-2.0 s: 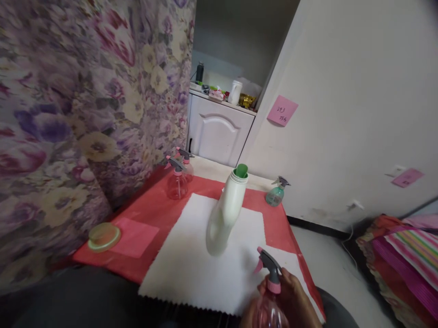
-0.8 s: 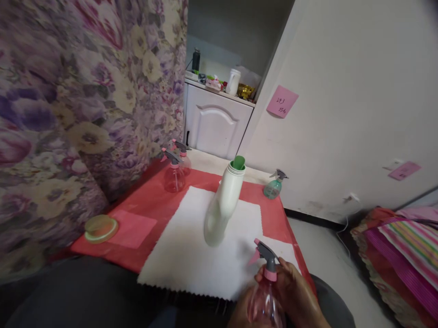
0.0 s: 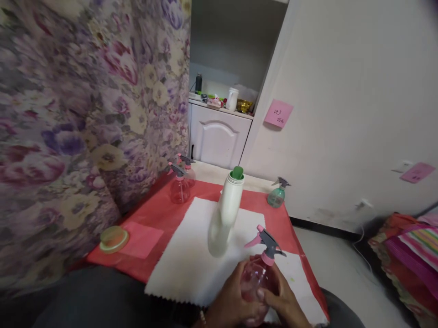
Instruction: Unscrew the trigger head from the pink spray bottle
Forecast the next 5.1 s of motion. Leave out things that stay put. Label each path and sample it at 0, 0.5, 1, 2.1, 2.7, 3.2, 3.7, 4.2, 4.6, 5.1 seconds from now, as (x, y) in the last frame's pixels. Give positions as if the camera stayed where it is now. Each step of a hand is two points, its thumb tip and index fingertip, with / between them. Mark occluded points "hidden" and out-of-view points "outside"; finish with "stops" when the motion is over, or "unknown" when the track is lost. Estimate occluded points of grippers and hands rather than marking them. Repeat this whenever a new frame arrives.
pink spray bottle with grey trigger head: (261, 271) (247, 258) (251, 256) (245, 264) (252, 260) (253, 264) (260, 269) (261, 267) stops
left hand: (266, 317)/(261, 261) (248, 280)/(243, 244) (250, 266)/(250, 242) (240, 250)/(240, 246) (264, 277)/(263, 286) (257, 279)/(251, 248) (266, 292)/(254, 254) (264, 295)/(252, 254) (268, 296)/(253, 253) unknown
right hand: (259, 291)/(258, 257) (240, 272)/(247, 246) (269, 247)/(254, 236) (249, 258)/(245, 243) (272, 256)/(265, 266) (267, 255)/(256, 281) (277, 253)/(269, 280) (279, 248)/(271, 278) (284, 241)/(269, 264) (285, 231)/(269, 259)

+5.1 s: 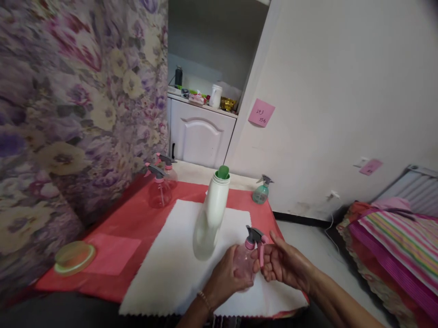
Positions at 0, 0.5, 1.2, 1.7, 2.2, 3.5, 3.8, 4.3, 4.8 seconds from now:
right hand: (270, 228)/(256, 258) (271, 237)/(269, 274) (273, 239)/(260, 272) (263, 279)/(258, 249) (253, 260)/(249, 248) (252, 261)/(250, 250) (253, 262)/(250, 251) (251, 260)/(248, 248) (243, 278)/(245, 243)

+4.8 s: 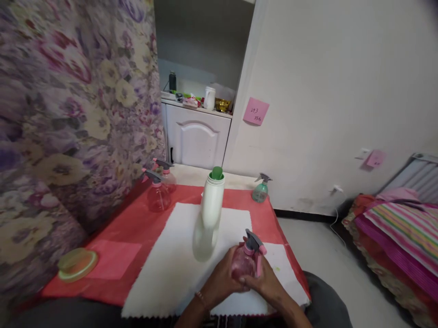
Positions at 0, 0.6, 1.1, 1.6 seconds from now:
left hand: (249, 293)/(246, 247) (244, 282)/(239, 243) (244, 268)/(241, 247) (248, 292)/(250, 244)
right hand: (241, 278)/(244, 243) (242, 265)/(243, 241) (236, 261)/(244, 245) (245, 273)/(250, 249)

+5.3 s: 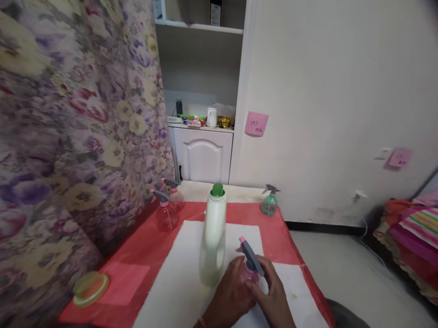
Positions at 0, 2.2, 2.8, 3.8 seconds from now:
right hand: (248, 277)/(249, 259) (254, 267)/(249, 260) (252, 272)/(244, 257) (246, 271)/(241, 259)

